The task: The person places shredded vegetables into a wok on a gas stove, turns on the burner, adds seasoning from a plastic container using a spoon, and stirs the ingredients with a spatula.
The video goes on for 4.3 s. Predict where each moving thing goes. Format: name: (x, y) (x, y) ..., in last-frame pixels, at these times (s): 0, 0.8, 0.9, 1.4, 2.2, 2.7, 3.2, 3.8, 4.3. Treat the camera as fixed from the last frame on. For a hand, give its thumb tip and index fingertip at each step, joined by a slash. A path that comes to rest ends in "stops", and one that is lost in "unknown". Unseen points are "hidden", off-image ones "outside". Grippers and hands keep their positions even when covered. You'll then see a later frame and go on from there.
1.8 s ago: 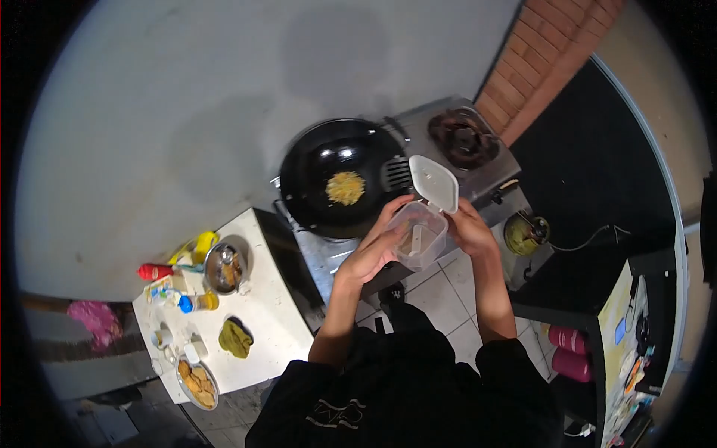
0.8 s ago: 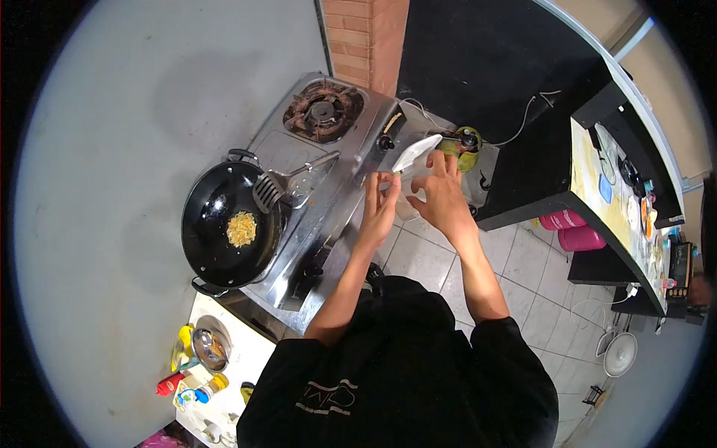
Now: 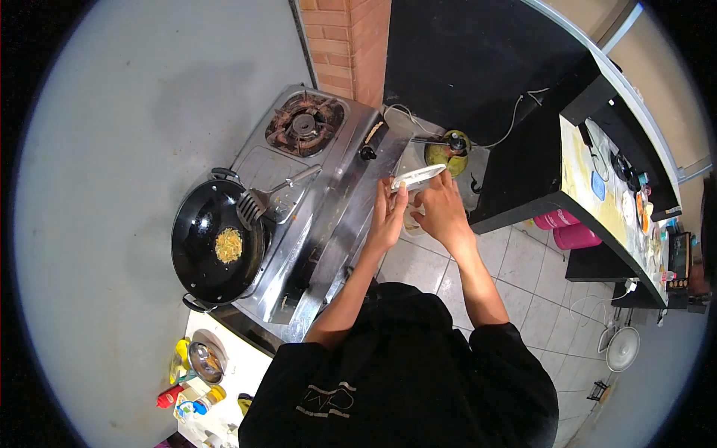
clear plastic seasoning container with white lid: (413, 199) (408, 205) (408, 206) (402, 205) (393, 203) (394, 205) (383, 204) (341, 235) (341, 273)
small white plastic spoon: hidden (420, 199) (421, 199) (409, 208) (400, 209) (402, 210) (397, 207) (316, 188) (196, 212)
left hand: (403, 186)/(402, 182) (393, 188)/(393, 175) (393, 187)/(393, 174) (388, 189)/(385, 166) (379, 188)/(383, 168) (381, 191)/(384, 172) (361, 193)/(368, 178) (314, 226)/(329, 220) (323, 258)/(329, 249)
right hand: (419, 216)/(420, 204) (423, 210)/(427, 203) (421, 209)/(426, 203) (417, 213)/(420, 202) (403, 214)/(402, 207) (401, 215)/(402, 208) (405, 206)/(400, 204) (328, 177)/(319, 186) (196, 205)/(199, 205)

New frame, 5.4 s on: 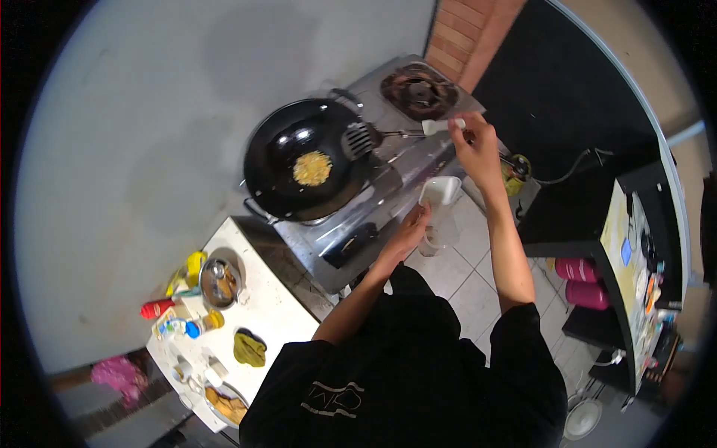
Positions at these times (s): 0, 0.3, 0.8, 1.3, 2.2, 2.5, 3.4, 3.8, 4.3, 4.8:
clear plastic seasoning container with white lid: (438, 218) (475, 199) (510, 179) (511, 172) (386, 268) (265, 354) (211, 338) (202, 341) stops
small white plastic spoon: (443, 125) (519, 185) (526, 185) (518, 179) hidden hidden hidden hidden hidden hidden
slotted metal spatula: (384, 134) (384, 134) (384, 134) (384, 134) (384, 134) (384, 134) (384, 134) (392, 133) (377, 134) (334, 154)
left hand: (430, 204)/(434, 206) (470, 184)/(469, 190) (511, 163)/(503, 164) (509, 163)/(504, 156) (377, 273)/(366, 263) (256, 365)/(260, 359) (206, 346)/(211, 351) (228, 364)/(227, 365) (255, 224)/(253, 225) (254, 214)/(256, 218)
right hand: (449, 124)/(449, 123) (525, 185)/(525, 182) (535, 181)/(535, 174) (514, 193)/(521, 160) (422, 267)/(404, 243) (332, 330)/(320, 317) (359, 295)/(357, 288) (415, 139)/(410, 124) (414, 136)/(416, 128) (356, 160)/(357, 153)

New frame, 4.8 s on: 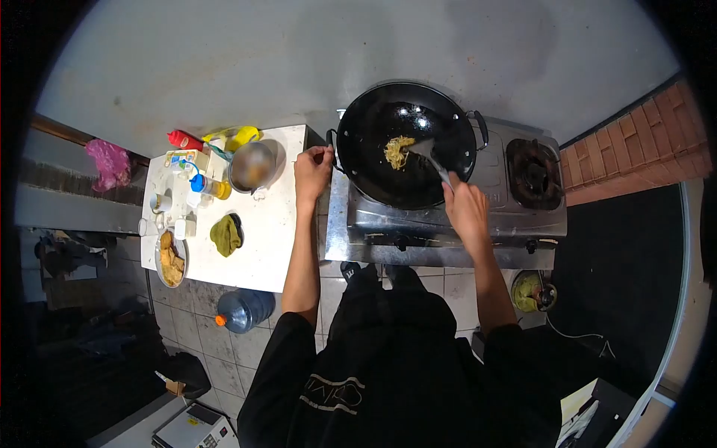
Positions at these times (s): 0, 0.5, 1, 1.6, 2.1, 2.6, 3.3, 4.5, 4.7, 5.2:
slotted metal spatula: (435, 164) (423, 171) (427, 162) (427, 163) (441, 155) (440, 168) (424, 160) (428, 166) (439, 143) (439, 143)
shredded vegetables: (397, 152) (398, 159) (410, 162) (406, 166) (410, 160) (411, 153) (398, 148) (405, 157) (409, 160) (409, 162)
left hand: (330, 147)/(328, 151) (332, 151)/(329, 156) (333, 149)/(329, 155) (332, 150)/(326, 155) (331, 153)/(330, 159) (336, 157)/(336, 160) stops
right hand: (446, 185)/(452, 180) (438, 185)/(446, 187) (436, 178)/(443, 181) (441, 176)/(449, 180) (448, 173)/(454, 175) (448, 182)/(455, 186) (436, 179)/(442, 175) (439, 186)/(446, 183) (446, 165)/(453, 161) (444, 165)/(449, 168)

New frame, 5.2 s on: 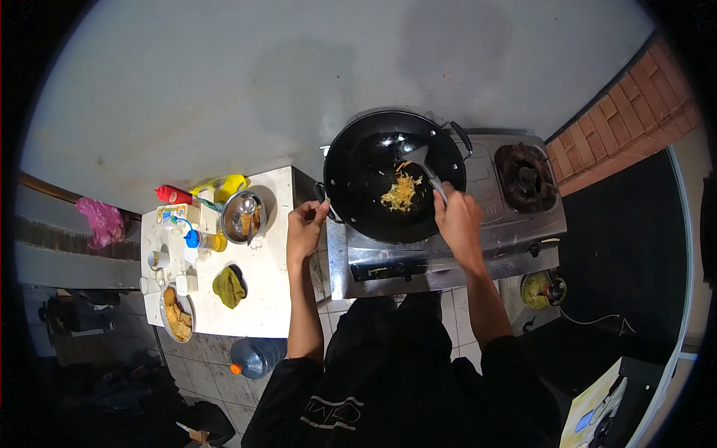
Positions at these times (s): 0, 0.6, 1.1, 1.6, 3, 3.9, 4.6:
slotted metal spatula: (429, 171) (407, 187) (428, 198) (436, 190) (421, 198) (436, 205) (421, 196)
right hand: (437, 192)/(443, 193) (416, 202)/(424, 204) (445, 222)/(452, 216) (446, 209)/(453, 205) (435, 215)/(443, 212) (451, 226)/(459, 224) (437, 209)/(444, 208)

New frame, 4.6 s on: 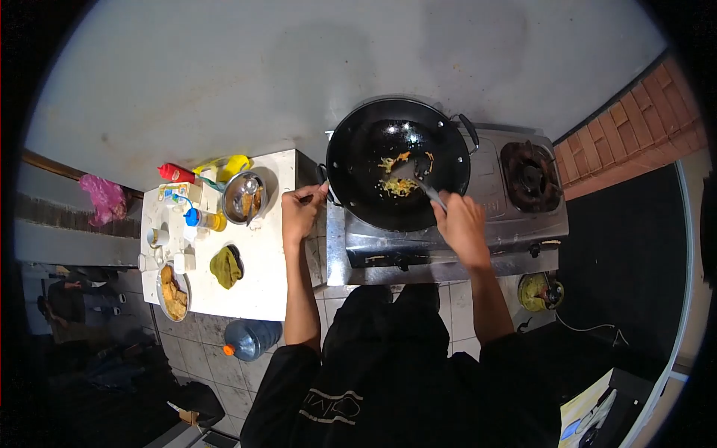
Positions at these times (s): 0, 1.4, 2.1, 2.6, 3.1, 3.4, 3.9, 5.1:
shredded vegetables: (399, 180) (395, 174) (394, 169) (393, 171) (390, 176) (393, 176) (389, 167) (391, 169)
right hand: (438, 199)/(445, 199) (438, 191)/(446, 195) (446, 202)/(455, 199) (442, 195)/(450, 194) (429, 203)/(438, 203) (432, 206)/(440, 209) (438, 209)/(447, 205) (447, 211)/(454, 207)

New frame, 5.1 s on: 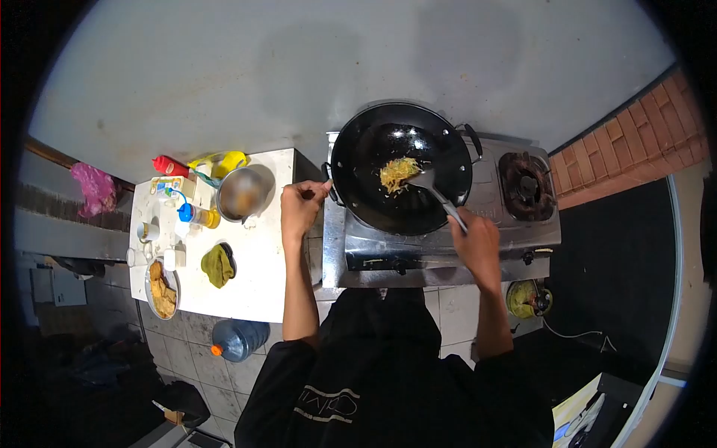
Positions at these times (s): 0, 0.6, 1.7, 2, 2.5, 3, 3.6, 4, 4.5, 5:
slotted metal spatula: (438, 195) (437, 192) (426, 183) (424, 188) (421, 185) (455, 188) (430, 159) (422, 172) (453, 152) (461, 138)
right hand: (451, 217)/(457, 214) (447, 211)/(455, 210) (438, 201)/(445, 203) (438, 207)/(446, 210) (429, 207)/(436, 207) (465, 210)/(473, 208) (446, 178)/(453, 185) (432, 187)/(443, 191) (469, 160)/(478, 165) (465, 125)/(468, 127)

